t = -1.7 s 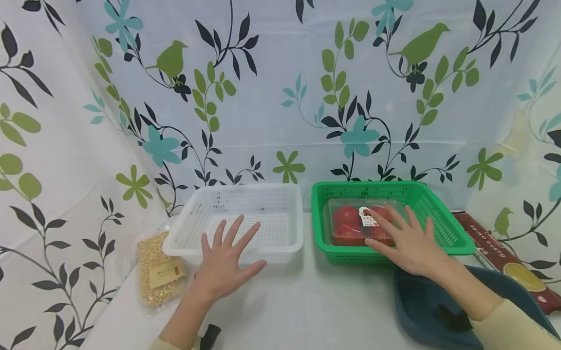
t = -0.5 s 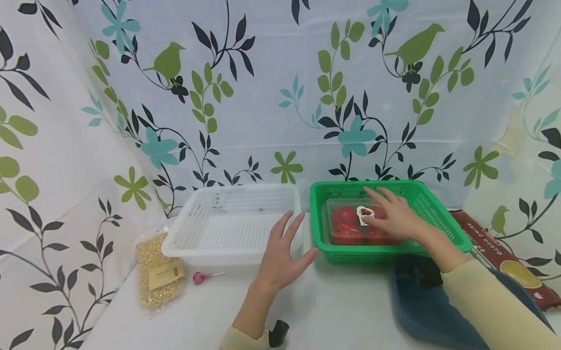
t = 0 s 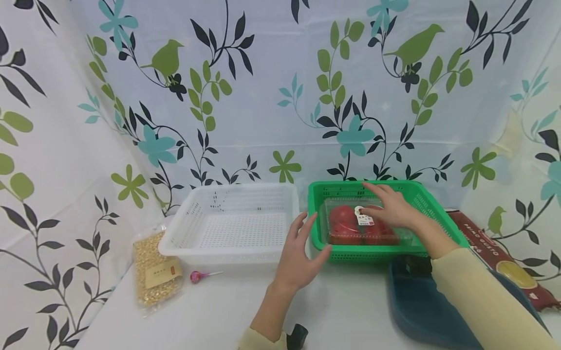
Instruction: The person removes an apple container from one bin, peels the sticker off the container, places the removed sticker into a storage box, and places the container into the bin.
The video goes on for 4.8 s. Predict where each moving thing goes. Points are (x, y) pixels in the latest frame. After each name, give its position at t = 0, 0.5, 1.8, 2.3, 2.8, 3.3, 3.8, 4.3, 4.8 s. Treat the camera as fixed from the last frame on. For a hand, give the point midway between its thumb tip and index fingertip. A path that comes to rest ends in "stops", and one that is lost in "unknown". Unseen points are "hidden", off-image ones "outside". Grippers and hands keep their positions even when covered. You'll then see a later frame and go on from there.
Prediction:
left hand: (320, 228) (324, 233) (323, 240) stops
right hand: (357, 197) (355, 198) (356, 203) (376, 199) (391, 210) (393, 220) (396, 219) (392, 211) (393, 205)

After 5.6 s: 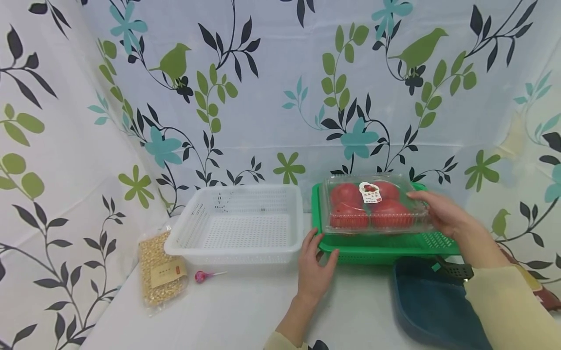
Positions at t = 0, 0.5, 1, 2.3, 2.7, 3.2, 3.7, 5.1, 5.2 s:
clear plastic container of red fruit: (371, 203) (364, 212) (341, 229) (311, 289) (307, 299) stops
white printed fruit sticker: (370, 193) (363, 200) (340, 216) (310, 275) (307, 287) stops
left hand: (327, 240) (316, 240) (280, 238) (252, 277) (250, 285) (254, 287) (256, 287) (270, 273) (269, 274)
right hand: (399, 195) (397, 199) (378, 217) (356, 259) (349, 272) (349, 279) (350, 279) (327, 246) (319, 246)

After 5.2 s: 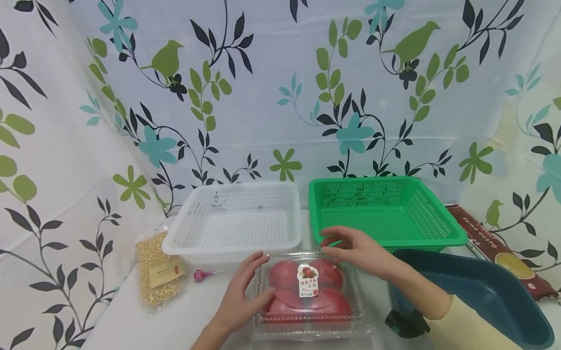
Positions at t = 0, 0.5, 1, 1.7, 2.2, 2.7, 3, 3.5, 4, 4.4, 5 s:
white printed fruit sticker: (308, 281) (308, 281) (308, 281) (307, 282) (307, 282) (308, 281) (309, 279) (313, 272) (336, 263) (368, 254) (401, 264)
right hand: (317, 242) (298, 250) (296, 262) (300, 269) (300, 270) (300, 267) (302, 265) (309, 257) (332, 251) (364, 245) (395, 255)

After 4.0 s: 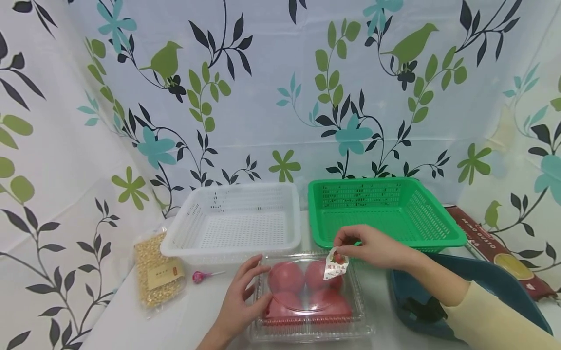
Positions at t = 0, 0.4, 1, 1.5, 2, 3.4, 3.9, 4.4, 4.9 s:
white printed fruit sticker: (336, 263) (367, 255) (400, 265) (416, 282) (416, 295) stops
left hand: (267, 279) (267, 280) (267, 280) (267, 280) (267, 280) (267, 280) (266, 280) (263, 275) (255, 273)
right hand: (332, 252) (363, 245) (395, 255) (410, 270) (408, 282) (401, 259) (367, 256) (342, 257) (346, 261)

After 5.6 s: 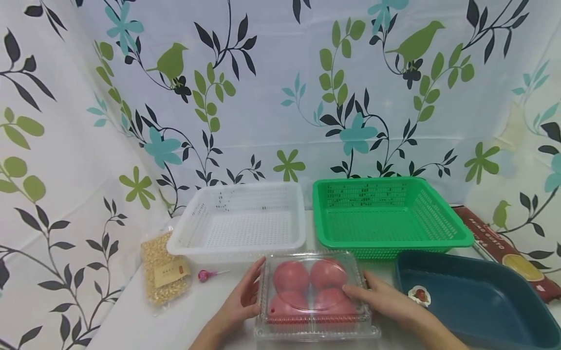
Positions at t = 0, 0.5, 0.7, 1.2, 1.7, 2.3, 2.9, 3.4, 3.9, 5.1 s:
clear plastic container of red fruit: (312, 293) (312, 293) (312, 293) (313, 292) (314, 288) (310, 275) (308, 273) (311, 268) (320, 247) (337, 207)
left hand: (260, 277) (259, 283) (259, 282) (257, 280) (255, 276) (249, 267) (246, 265) (244, 258) (239, 260) (231, 257)
right hand: (344, 277) (345, 279) (345, 280) (351, 279) (354, 272) (356, 260) (354, 258) (361, 255) (369, 237) (375, 202)

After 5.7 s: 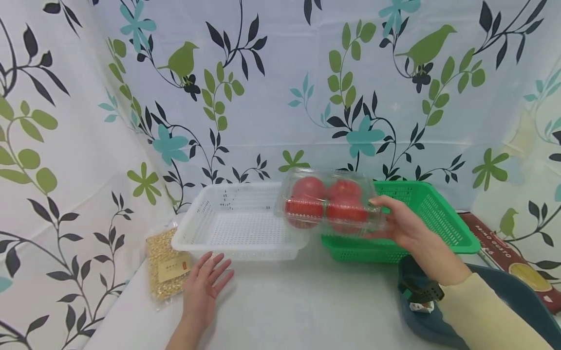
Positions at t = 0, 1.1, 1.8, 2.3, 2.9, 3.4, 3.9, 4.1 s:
clear plastic container of red fruit: (327, 202) (282, 194) (262, 196) (253, 198) (250, 201) (245, 210) (243, 214) (242, 216)
left hand: (207, 253) (196, 243) stops
right hand: (363, 199) (315, 188) (291, 186) (280, 187) (274, 190) (265, 195) (262, 201) (262, 205)

